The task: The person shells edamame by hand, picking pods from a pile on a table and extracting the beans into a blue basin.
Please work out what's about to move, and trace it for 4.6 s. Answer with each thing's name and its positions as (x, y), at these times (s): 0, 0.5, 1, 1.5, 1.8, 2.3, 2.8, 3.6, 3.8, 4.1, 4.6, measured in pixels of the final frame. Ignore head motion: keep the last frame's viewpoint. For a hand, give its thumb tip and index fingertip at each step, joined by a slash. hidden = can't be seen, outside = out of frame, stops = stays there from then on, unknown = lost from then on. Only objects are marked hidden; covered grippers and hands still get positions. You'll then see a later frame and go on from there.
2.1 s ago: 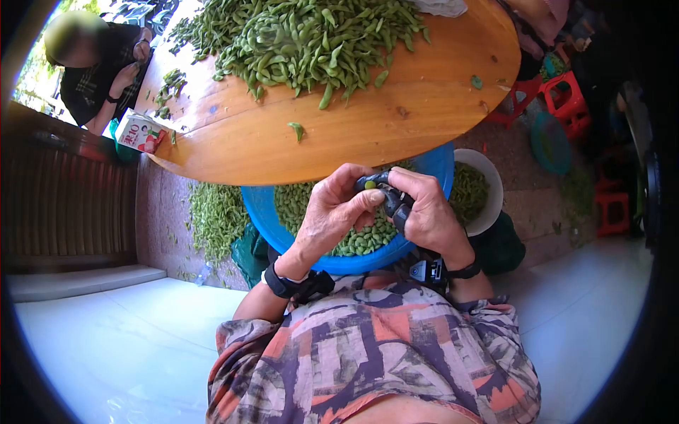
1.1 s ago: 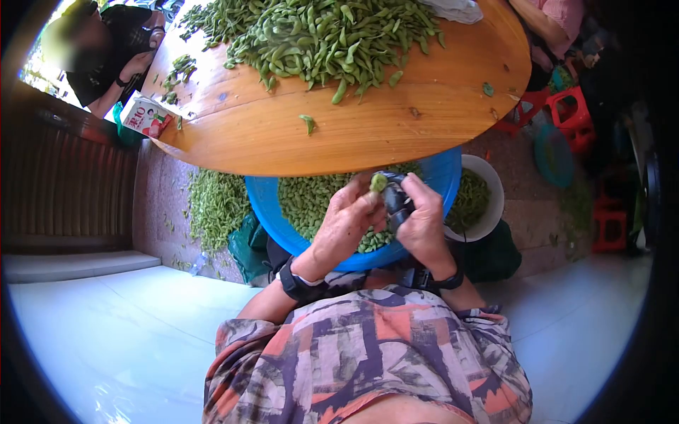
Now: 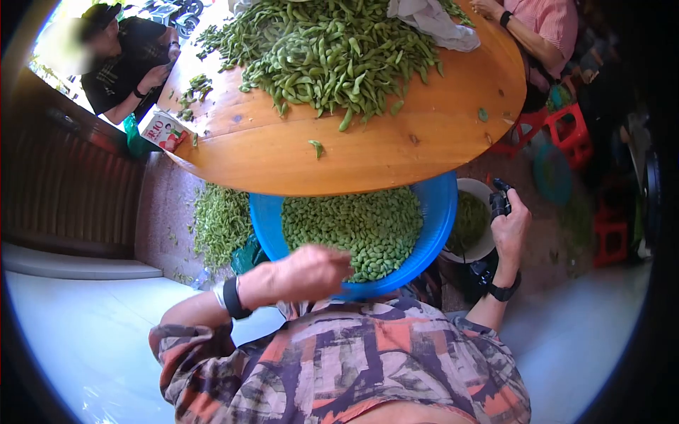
green edamame pod: hidden (331, 122) (381, 193) (385, 189) (389, 197) (391, 206) (382, 200) (405, 226) (404, 222) (391, 201) (401, 204)
left hand: (335, 286)/(339, 278) (336, 124)/(331, 120) (376, 203)/(374, 204) (379, 198)/(377, 201) (384, 209)/(380, 213) (385, 215)/(381, 219) (380, 204)/(385, 224) (375, 225)/(382, 210) (386, 224)/(388, 216) (383, 205)/(387, 216) (393, 213)/(394, 224)
right hand: (504, 211)/(500, 185) (465, 202)/(454, 175) (401, 210)/(384, 191) (413, 208)/(397, 202) (413, 205)/(396, 206) (415, 208)/(398, 219) (396, 216)/(389, 212) (423, 231)/(412, 223) (422, 228)/(413, 218) (423, 230)/(416, 218) (420, 212)/(408, 220)

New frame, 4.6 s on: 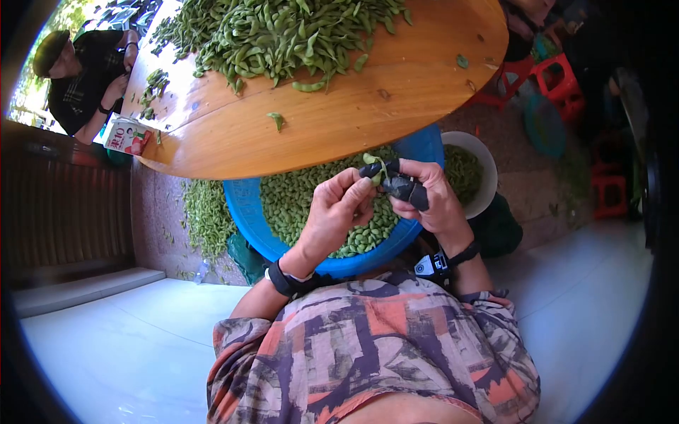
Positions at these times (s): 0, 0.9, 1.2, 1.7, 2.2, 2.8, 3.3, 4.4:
green edamame pod: (376, 170) (348, 195) (355, 190) (358, 180) hidden hidden hidden hidden
curved edamame pod: (310, 87) (310, 87) (310, 87) (310, 87) (309, 87) (354, 146) (362, 178) hidden
left hand: (367, 181)/(372, 192) (347, 202)/(340, 211) (346, 189)/(356, 202) (363, 202)/(361, 201) (295, 90)/(301, 79) (348, 163)/(343, 163) (346, 182)/(349, 165) (341, 173)/(360, 160)
right hand: (398, 176)/(385, 186) (358, 187)/(341, 165) (357, 176)/(345, 166) (369, 166)/(359, 151) (521, 166)/(515, 138) (378, 158)/(357, 155) (382, 171)/(366, 181) (358, 203)/(359, 185)

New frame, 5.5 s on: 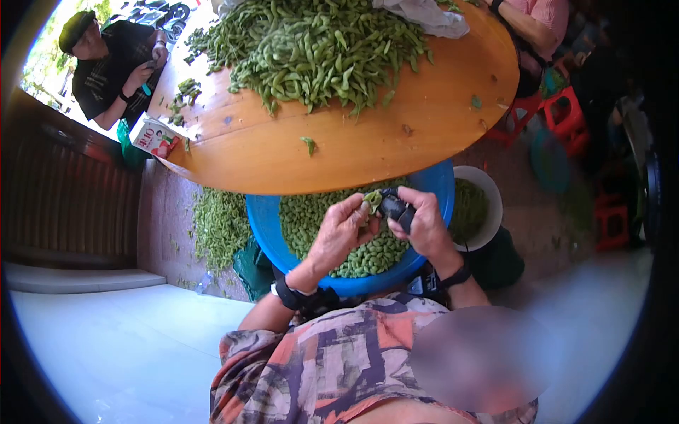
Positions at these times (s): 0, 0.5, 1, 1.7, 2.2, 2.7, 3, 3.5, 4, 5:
curved edamame pod: (371, 201) (448, 176) hidden hidden hidden hidden hidden hidden hidden hidden
pile of edamame pods: (324, 53) (324, 53) (324, 53) (323, 46) (319, 59) (328, 79) stops
green edamame pod: hidden hidden hidden hidden hidden hidden (384, 194) (378, 199) (382, 208) (378, 221)
left hand: (369, 201)/(378, 209) (363, 236)/(373, 231) (269, 175)/(235, 149) (280, 86)/(253, 69) (315, 117)/(315, 99) (306, 118)/(311, 113) (373, 198)/(380, 196) (372, 207)/(371, 209) (372, 212)/(368, 200) (378, 219)/(380, 214)
right hand: (390, 212)/(385, 211) (467, 197)/(461, 186) (512, 208)/(507, 180) (501, 208)/(497, 189) (490, 199)/(482, 177) (441, 199)/(430, 178) (395, 196)/(386, 182) (393, 211)/(387, 214) (397, 219)/(392, 217) (401, 229)/(397, 222)

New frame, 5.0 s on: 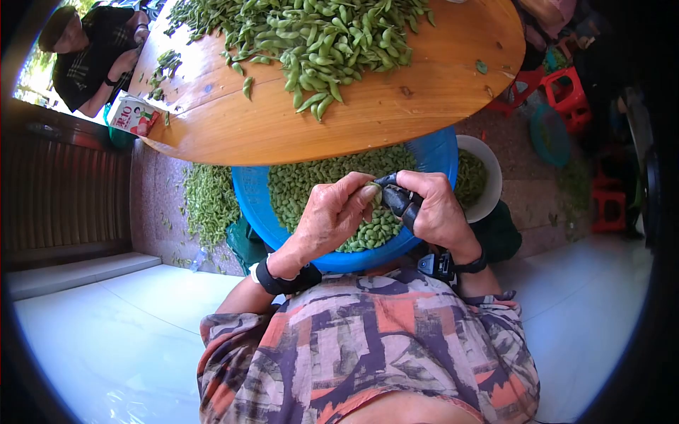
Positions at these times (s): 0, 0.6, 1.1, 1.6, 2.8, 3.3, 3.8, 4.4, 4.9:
green edamame pod: (376, 193) (372, 172) (365, 176) (402, 165) hidden hidden hidden hidden hidden
green edamame pod: (324, 107) (324, 107) (324, 107) (324, 107) (384, 153) (384, 171) (369, 190) (373, 181) (369, 189)
left hand: (375, 190)/(377, 184) (365, 179)/(377, 160) (369, 179)/(383, 191) (372, 213)/(380, 209) (376, 156)/(378, 161) (387, 178)/(379, 179) (367, 177)/(377, 188) (366, 184)/(377, 180) (365, 191)/(379, 183)
right hand: (401, 202)/(396, 193) (379, 198)/(384, 179) (383, 197)/(379, 179) (424, 182)/(423, 183) (403, 176)/(385, 146) (401, 176)/(389, 171) (392, 197)/(385, 190) (392, 196)/(392, 177) (389, 203)/(385, 186)

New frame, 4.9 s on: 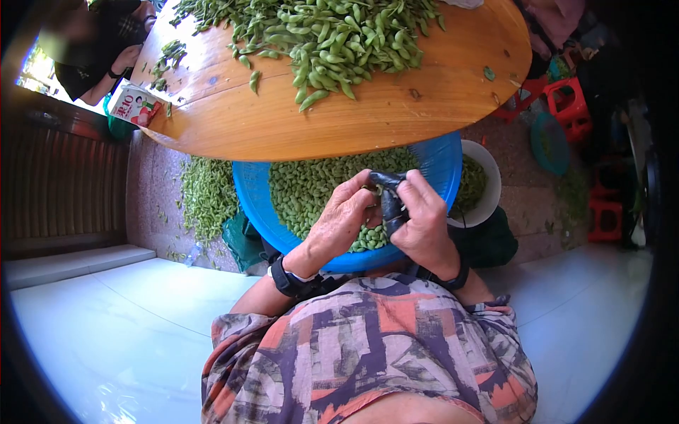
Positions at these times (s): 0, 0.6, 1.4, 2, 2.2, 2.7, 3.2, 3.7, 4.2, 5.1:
green edamame pod: (375, 190) (369, 183) (378, 177) (379, 190) (379, 191) (378, 197) (371, 178) (366, 176) (454, 171) hidden
short edamame pod: (254, 81) (254, 81) (254, 81) (254, 81) (254, 81) (254, 81) (254, 81) (254, 81) (254, 81) (359, 159)
left hand: (371, 192)/(385, 184) (372, 183)/(387, 175) (382, 189)/(390, 196) (385, 193)/(385, 195) (384, 198)/(389, 199) (393, 204)/(383, 202) (380, 188)/(377, 201) (374, 185)/(381, 196) (378, 230)/(387, 220) (347, 163)/(353, 158)
right hand: (394, 204)/(391, 187) (393, 205)/(392, 189) (416, 196)/(401, 180) (409, 206)/(396, 196) (405, 206)/(394, 196) (401, 195)/(392, 182) (402, 201)/(395, 189) (396, 201)/(389, 185) (479, 195)/(470, 175) (415, 184)/(401, 158)

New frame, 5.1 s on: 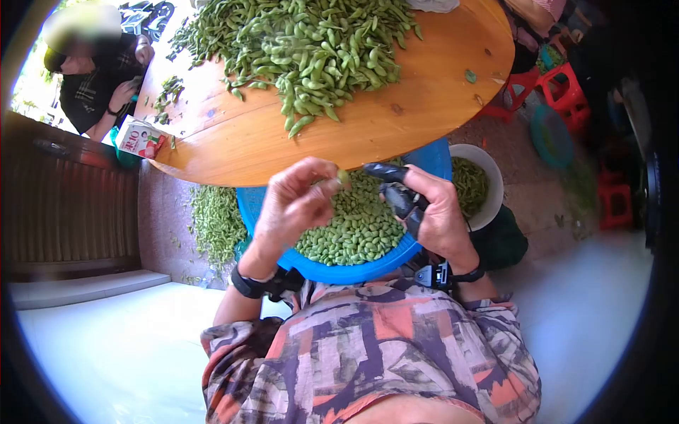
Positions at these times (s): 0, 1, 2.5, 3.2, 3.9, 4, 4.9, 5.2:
short edamame pod: (341, 178) (379, 206) (358, 194) (383, 189) hidden hidden hidden hidden
green edamame pod: (300, 125) (300, 125) (300, 125) (298, 120) (296, 116) (304, 122) (380, 203) (376, 197)
left hand: (332, 183)/(336, 178) (371, 201)/(376, 202) (358, 196)/(361, 193) (371, 214)/(382, 200) (291, 122)/(292, 114) (297, 126)/(300, 121) (372, 197)/(379, 200) (379, 197)/(382, 198)
right hand: (398, 196)/(381, 173) (401, 198)/(382, 202) (382, 206)/(378, 192) (395, 194)/(387, 179) (462, 174)/(459, 154) (441, 177)/(435, 154) (402, 198)/(386, 205) (384, 213)/(382, 195)

